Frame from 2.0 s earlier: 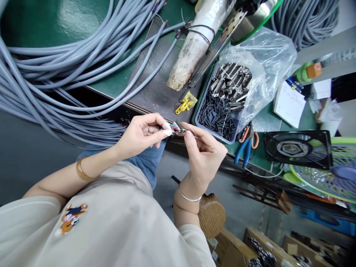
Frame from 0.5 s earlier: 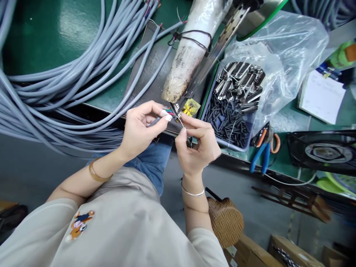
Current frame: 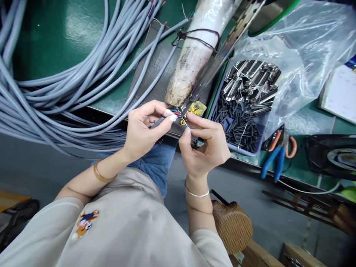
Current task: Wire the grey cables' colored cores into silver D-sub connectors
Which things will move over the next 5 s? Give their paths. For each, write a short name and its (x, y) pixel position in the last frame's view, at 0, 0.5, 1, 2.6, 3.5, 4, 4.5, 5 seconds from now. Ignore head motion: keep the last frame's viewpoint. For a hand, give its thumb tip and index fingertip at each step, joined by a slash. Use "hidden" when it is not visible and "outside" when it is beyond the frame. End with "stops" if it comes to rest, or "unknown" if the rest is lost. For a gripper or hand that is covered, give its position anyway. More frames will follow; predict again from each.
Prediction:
grey cable with D-sub connector: (177, 113) (177, 114) (177, 113) (158, 151) (178, 114) (175, 117) (165, 166) hidden
left hand: (183, 117)/(170, 120) (184, 119)/(170, 121) (183, 117)/(171, 120) (155, 155)/(154, 156) (179, 120)/(170, 122) (176, 125)/(170, 128) (161, 169)/(165, 172) (148, 92)/(140, 88)
right hand: (187, 129)/(186, 135) (184, 128)/(183, 131) (181, 127)/(179, 126) (238, 176)/(260, 169) (184, 127)/(184, 133) (180, 135)/(180, 139) (257, 177)/(234, 155) (229, 198)/(213, 166)

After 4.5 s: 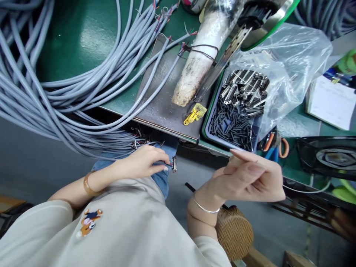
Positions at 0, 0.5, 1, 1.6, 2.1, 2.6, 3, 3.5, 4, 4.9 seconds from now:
grey cable with colored cores: (172, 69) (166, 73) (136, 157) (188, 148) (137, 132) (182, 141) (180, 141) (173, 136) (171, 139) (172, 142)
left hand: (166, 167)/(169, 169) (155, 95)/(150, 91) (130, 177)/(129, 166) (191, 159)/(182, 157) (137, 138)/(137, 136) (182, 149)/(179, 145) (184, 151)/(176, 144) (180, 140)/(174, 149) (177, 145)/(170, 152) (176, 148)/(171, 152)
right hand: (255, 163)/(234, 148) (232, 179)/(217, 157) (233, 182)/(220, 142) (192, 151)/(191, 146) (231, 155)/(213, 148) (188, 142)/(187, 142) (184, 140)/(184, 143) (193, 135)/(187, 137) (175, 138)/(173, 141) (177, 144)/(175, 146)

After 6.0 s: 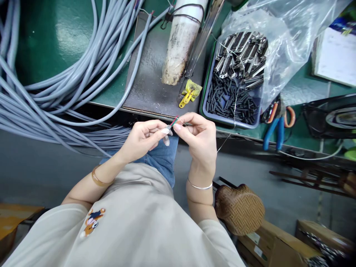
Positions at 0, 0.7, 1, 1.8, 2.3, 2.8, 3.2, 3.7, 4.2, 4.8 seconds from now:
grey cable with colored cores: (170, 127) (166, 125) (166, 126) (167, 131) (166, 135) (166, 135) (166, 136) (164, 141) (167, 130) (164, 127)
left hand: (176, 131)/(169, 136) (168, 128)/(165, 137) (167, 129)/(166, 137) (168, 134)/(167, 139) (168, 139)/(170, 138) (168, 138)/(170, 137) (167, 139)/(169, 138) (177, 142)/(157, 148) (171, 133)/(168, 137) (168, 128)/(162, 134)
right hand: (170, 125)/(175, 127) (171, 123)/(173, 127) (171, 121)/(173, 125) (172, 125)/(173, 128) (171, 133)/(172, 135) (173, 134)/(172, 134) (173, 133)/(171, 133) (169, 135)/(171, 139) (173, 129)/(174, 133) (189, 120)/(178, 126)

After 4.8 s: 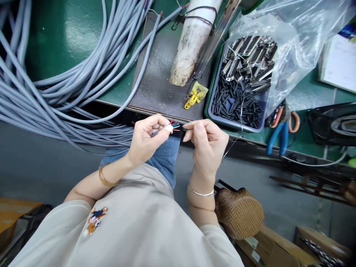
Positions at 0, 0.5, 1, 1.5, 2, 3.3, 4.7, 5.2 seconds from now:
grey cable with colored cores: (170, 127) (169, 127) (166, 124) (149, 139) (129, 140) (139, 121) (176, 125) (173, 121)
silver D-sub connector: hidden hidden hidden hidden hidden (235, 76) (191, 125) (182, 124)
thin solder wire: (230, 148) (227, 149) (238, 160) (230, 147) hidden hidden hidden hidden
left hand: (174, 128)/(167, 134) (174, 128)/(166, 134) (169, 124)/(163, 131) (156, 140)/(148, 144) (129, 140)/(128, 142) (145, 123)/(138, 125) (182, 128)/(176, 130) (177, 123)/(175, 123)
right hand: (195, 121)/(183, 127) (173, 132)/(174, 140) (178, 137)/(173, 125) (190, 153)/(182, 140) unknown

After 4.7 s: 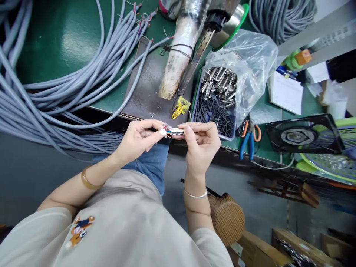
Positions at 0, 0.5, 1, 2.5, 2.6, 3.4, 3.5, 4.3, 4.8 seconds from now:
grey cable with colored cores: (164, 132) (162, 128) (164, 121) (168, 112) (168, 112) (167, 112) (167, 112) (167, 115) (166, 116)
silver D-sub connector: (177, 133) (170, 131) (175, 120) (180, 112) (179, 112) (177, 112) (177, 111) (175, 113) (172, 112)
left hand: (169, 135)/(164, 136) (165, 130)/(164, 131) (169, 123)/(162, 127) (172, 113)/(165, 118) (171, 114)/(165, 118) (167, 115)/(164, 119) (168, 115)/(164, 119) (168, 118)/(165, 122) (168, 119)/(165, 122)
right hand: (184, 126)/(190, 132) (175, 136)/(175, 137) (181, 127)/(182, 132) (178, 120)/(180, 123) (178, 121)/(180, 124) (178, 120)/(179, 124) (178, 120)/(179, 123) stops

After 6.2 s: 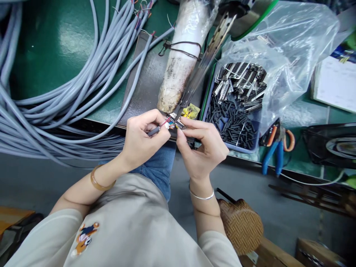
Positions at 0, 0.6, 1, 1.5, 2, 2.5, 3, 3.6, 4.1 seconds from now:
grey cable with colored cores: (164, 125) (164, 126) (164, 126) (165, 132) (166, 126) (165, 125) (168, 135) (165, 126) (165, 123)
silver D-sub connector: (176, 122) (175, 123) (175, 123) (176, 129) (177, 124) (176, 125) (175, 130) (176, 123) (177, 121)
left hand: (167, 128)/(163, 134) (167, 129)/(162, 135) (167, 130)/(163, 135) (166, 136)/(162, 139) (168, 130)/(163, 134) (169, 130)/(163, 134) (172, 138)/(167, 143) (168, 131)/(162, 135) (170, 127)/(163, 132)
right hand: (178, 131)/(180, 135) (177, 132)/(178, 136) (177, 133)/(177, 138) (222, 150)/(241, 144) (182, 134)/(183, 138) (179, 136)/(179, 141) (183, 137)/(186, 142) (181, 134)/(184, 138) (179, 130)/(181, 135)

